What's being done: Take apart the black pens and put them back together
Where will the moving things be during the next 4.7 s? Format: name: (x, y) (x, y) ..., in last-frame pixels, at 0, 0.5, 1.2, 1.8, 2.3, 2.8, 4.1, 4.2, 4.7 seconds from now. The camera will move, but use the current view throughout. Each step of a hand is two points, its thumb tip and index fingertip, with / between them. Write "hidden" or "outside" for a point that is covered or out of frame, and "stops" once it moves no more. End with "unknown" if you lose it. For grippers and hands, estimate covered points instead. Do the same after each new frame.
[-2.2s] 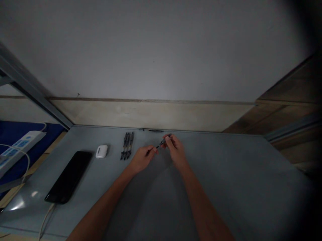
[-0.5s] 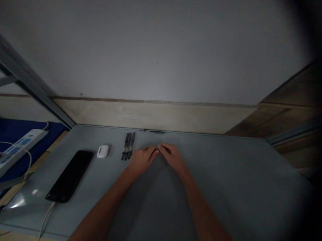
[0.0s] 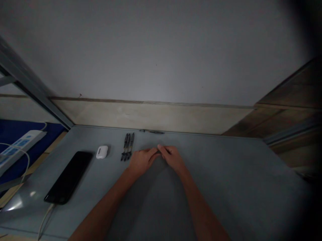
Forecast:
black retractable pen: (158, 151) (157, 151) (157, 149) (152, 140) (163, 147) (172, 146) stops
left hand: (159, 155)/(157, 152) (158, 154)/(156, 151) (156, 152)/(154, 151) (142, 137)/(143, 136) (158, 151)/(158, 155) (149, 144)/(152, 147) (154, 148)/(155, 150) stops
right hand: (158, 146)/(162, 156) (158, 147)/(160, 155) (158, 144)/(163, 155) (159, 144)/(157, 141) (179, 135)/(171, 141) (189, 138)/(186, 146) (190, 139)/(188, 147) stops

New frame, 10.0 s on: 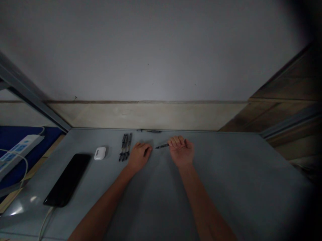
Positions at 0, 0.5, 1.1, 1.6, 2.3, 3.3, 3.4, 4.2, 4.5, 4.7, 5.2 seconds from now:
black retractable pen: (170, 144) (169, 144) (169, 144) (162, 147) (145, 141) (135, 137) (135, 136) (130, 146) stops
black retractable pen: (149, 131) (149, 131) (149, 131) (149, 131) (149, 131) (149, 131) (149, 131) (148, 135) (147, 141) (148, 142) (150, 144)
left hand: (151, 148)/(152, 150) (151, 148)/(152, 150) (152, 150)/(153, 150) (157, 152)/(155, 155) (140, 138)/(141, 140) (136, 142)/(135, 138) (135, 142)/(134, 139) (137, 142)/(136, 138) (138, 143)/(137, 139) (143, 145)/(142, 139) (146, 147)/(148, 142)
right hand: (186, 138)/(184, 145) (186, 137)/(184, 145) (186, 137)/(184, 145) (180, 133)/(176, 140) (150, 148)/(149, 146) (150, 146)/(150, 151) (151, 145)/(150, 148) (156, 142)/(154, 132) (157, 143)/(154, 136) (156, 143)/(154, 141) (154, 147)/(149, 142)

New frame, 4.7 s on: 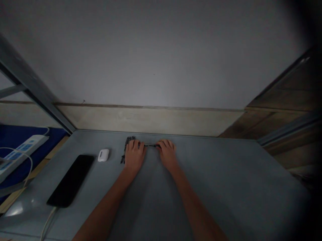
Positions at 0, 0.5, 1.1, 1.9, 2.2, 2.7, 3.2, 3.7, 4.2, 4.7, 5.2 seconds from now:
black retractable pen: (150, 145) (152, 147) (151, 149) (153, 149) (154, 150) (155, 151) (156, 150) (168, 145) stops
thin pen ink refill: hidden hidden hidden hidden hidden hidden hidden (154, 148) (148, 143) (153, 145) (156, 149)
left hand: (145, 148)/(144, 143) (149, 150)/(151, 146) (150, 149)/(148, 150) (151, 151)/(149, 152) (155, 154)/(152, 153) (154, 153)/(152, 154) (154, 153)/(152, 153) (152, 151)/(150, 152) (147, 145)/(147, 153) (152, 148)/(149, 156) (155, 151)/(152, 156)
right hand: (158, 147)/(156, 145) (156, 150)/(151, 146) (155, 150)/(153, 148) (157, 150)/(156, 148) (158, 146)/(157, 151) (158, 147)/(156, 146) (162, 145)/(159, 144) (173, 142)/(169, 142) (172, 143)/(171, 141) (170, 145)/(172, 140) (172, 141)/(168, 148)

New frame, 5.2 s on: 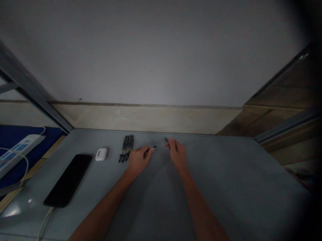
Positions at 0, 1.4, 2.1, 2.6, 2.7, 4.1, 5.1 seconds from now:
left hand: (153, 149)/(150, 154) (146, 144)/(147, 152) (144, 143)/(144, 150) stops
right hand: (170, 139)/(166, 146) (162, 142)/(164, 152) (164, 143)/(164, 151) (164, 143)/(165, 153) (163, 144)/(164, 151) stops

